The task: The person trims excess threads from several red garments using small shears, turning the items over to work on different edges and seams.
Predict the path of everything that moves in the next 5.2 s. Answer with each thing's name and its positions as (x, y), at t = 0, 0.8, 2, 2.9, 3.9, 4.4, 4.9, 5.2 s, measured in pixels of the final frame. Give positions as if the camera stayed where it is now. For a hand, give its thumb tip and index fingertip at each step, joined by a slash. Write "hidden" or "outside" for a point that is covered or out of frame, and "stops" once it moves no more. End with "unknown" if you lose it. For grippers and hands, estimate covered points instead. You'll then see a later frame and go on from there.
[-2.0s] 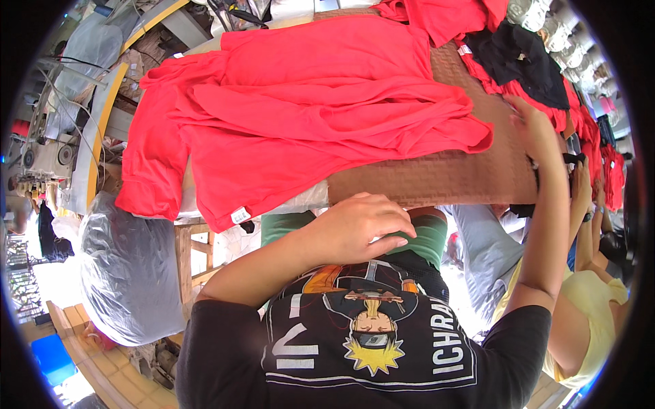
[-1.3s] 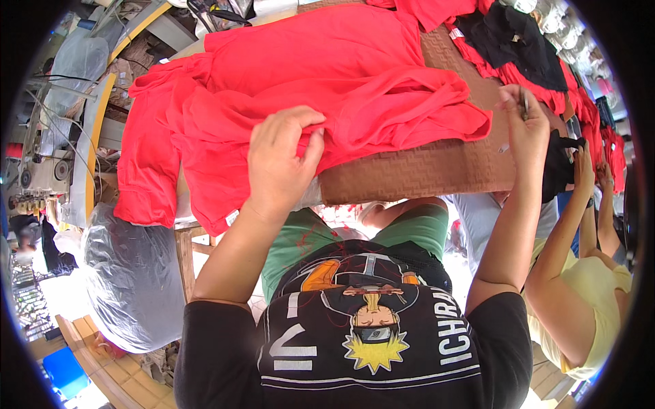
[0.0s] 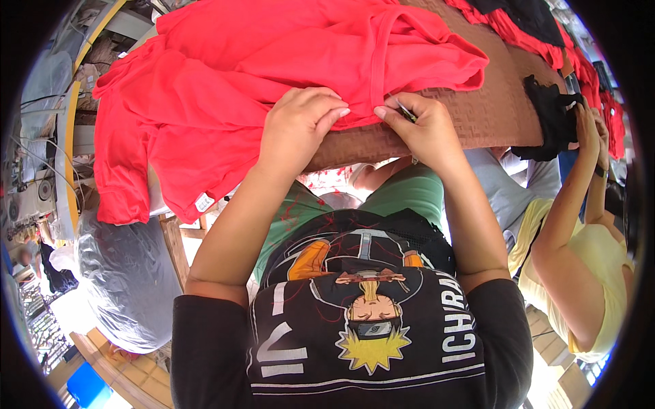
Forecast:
small thread snips: (406, 112) (415, 121) (404, 134) (392, 135) (435, 121) (453, 77) (408, 127) (492, 99)
left hand: (339, 113)/(339, 101) (341, 132)/(351, 120) (360, 133)/(365, 122) (353, 138)/(355, 126) (377, 135)/(389, 116) (372, 119)/(364, 117) (368, 117)/(360, 118) (367, 111)/(371, 110)
right hand: (378, 111)/(384, 107) (384, 125)/(384, 123) (389, 139)/(399, 125) (387, 142)/(400, 131) (406, 129)/(400, 131) (418, 75)/(395, 64) (386, 136)/(388, 128) (466, 77)/(427, 47)

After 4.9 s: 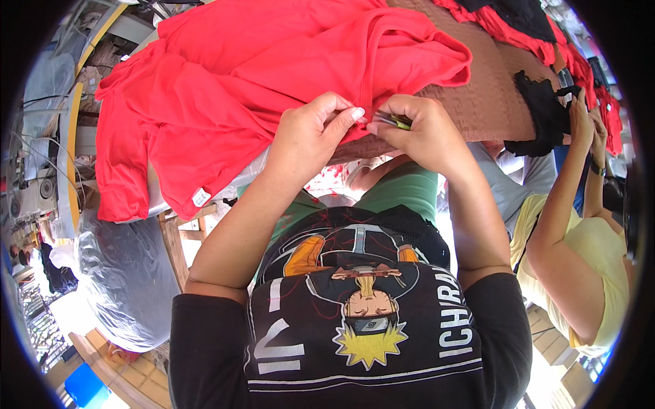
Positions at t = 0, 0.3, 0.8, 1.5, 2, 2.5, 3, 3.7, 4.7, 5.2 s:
red shirt: (285, 74) (286, 74) (286, 76) (284, 77) (283, 78) (280, 83) (283, 84) (284, 79) (280, 87) (281, 86)
small thread snips: (395, 122) (470, 85) (392, 130) (403, 126) (401, 120) (391, 121) (401, 120) (394, 124) (407, 110) (366, 119)
left hand: (355, 113)/(348, 115) (353, 107)/(358, 107) (352, 144)/(353, 124) (366, 136)/(364, 126) (356, 121)/(351, 118) (357, 120)/(353, 114) (356, 120)/(353, 117) (359, 112)/(357, 109) (284, 208)/(274, 191) (329, 150)/(326, 133)
right hand: (373, 130)/(375, 124) (442, 65)/(404, 40) (370, 145)/(375, 129) (380, 130)/(383, 121) (394, 129)/(395, 108) (382, 132)/(382, 119) (402, 132)/(395, 110) (394, 132)/(385, 115) (408, 123)/(400, 104) (367, 133)/(360, 113)

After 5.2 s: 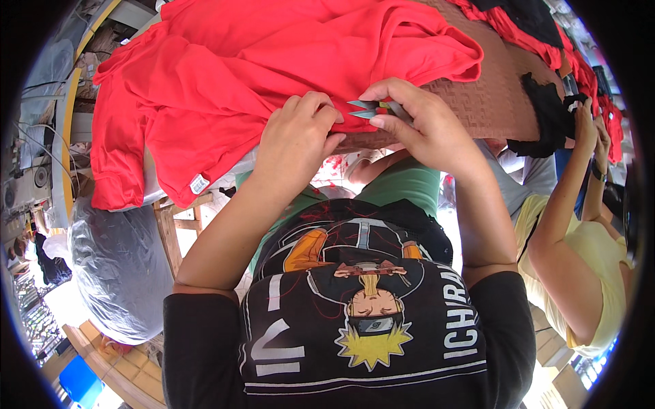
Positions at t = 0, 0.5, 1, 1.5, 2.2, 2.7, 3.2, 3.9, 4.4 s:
red shirt: (290, 70) (290, 77) (292, 79) (291, 76) (283, 62) (287, 57) (281, 79) (276, 78) (275, 80)
small thread snips: (377, 108) (363, 139) (357, 141) (359, 134) (385, 99) (411, 89) (416, 79) (422, 70) (438, 73)
left hand: (335, 139)/(334, 121) (329, 154)/(329, 146) (332, 154)/(331, 147) (332, 157)/(333, 150) (305, 97)/(316, 95) (325, 159)/(313, 165) (335, 155)/(342, 123) (300, 159)/(283, 151) (294, 218)/(294, 202)
right hand: (378, 122)/(371, 101) (372, 145)/(369, 131) (368, 149)/(364, 136) (367, 141)/(367, 129) (370, 111)/(381, 86) (399, 96)/(411, 79) (595, 90)/(599, 75) (390, 65)/(391, 60) (407, 72)/(401, 63)

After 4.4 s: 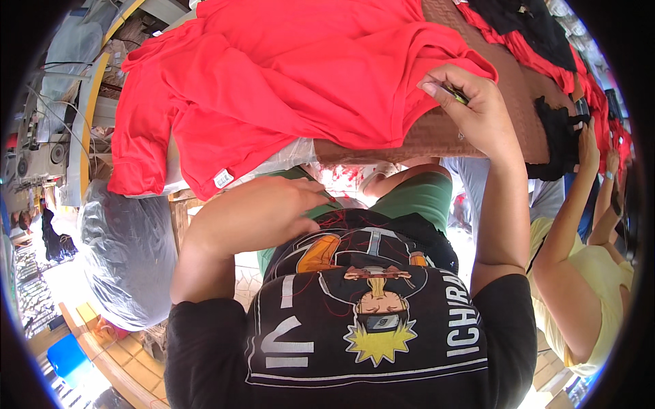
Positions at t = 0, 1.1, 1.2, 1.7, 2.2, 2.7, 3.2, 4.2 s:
small thread snips: (455, 94) (444, 78) (436, 82) (427, 118) (457, 105) (420, 119) (409, 119) hidden
left hand: (313, 220)/(314, 206) (374, 125)/(381, 76) (378, 126)/(385, 78) (379, 123)/(373, 78) (385, 120)/(384, 83) (379, 115)/(372, 74) (363, 101)/(365, 77) (375, 122)/(380, 85)
right hand: (428, 91)/(422, 83) (409, 72)/(409, 65) (403, 75)/(404, 67) (395, 119)/(396, 100) (409, 109)/(415, 96) (408, 132)/(417, 101) (400, 128)/(408, 102) (418, 165)/(428, 153)

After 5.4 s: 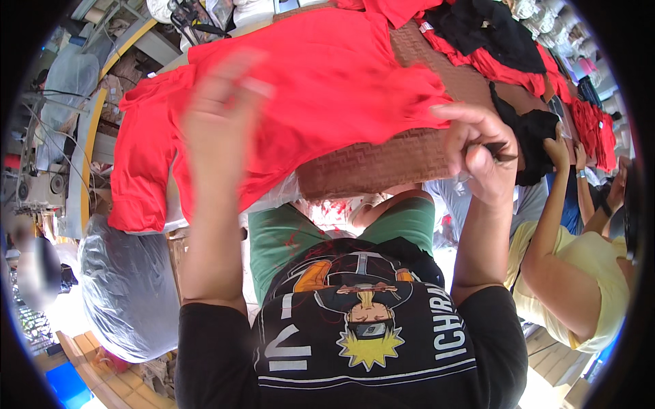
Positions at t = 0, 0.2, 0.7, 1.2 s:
red shirt: (292, 118) (285, 119) (291, 112) (313, 102)
small thread snips: (497, 151) (501, 105) (462, 102) (477, 102)
left hand: (248, 91)/(231, 59) (70, 324)/(74, 328) (362, 241)/(379, 225) (353, 31)/(351, 20)
right hand: (470, 155)/(431, 105) (468, 86)/(450, 77) (450, 94)/(450, 86) (457, 94)/(475, 78)

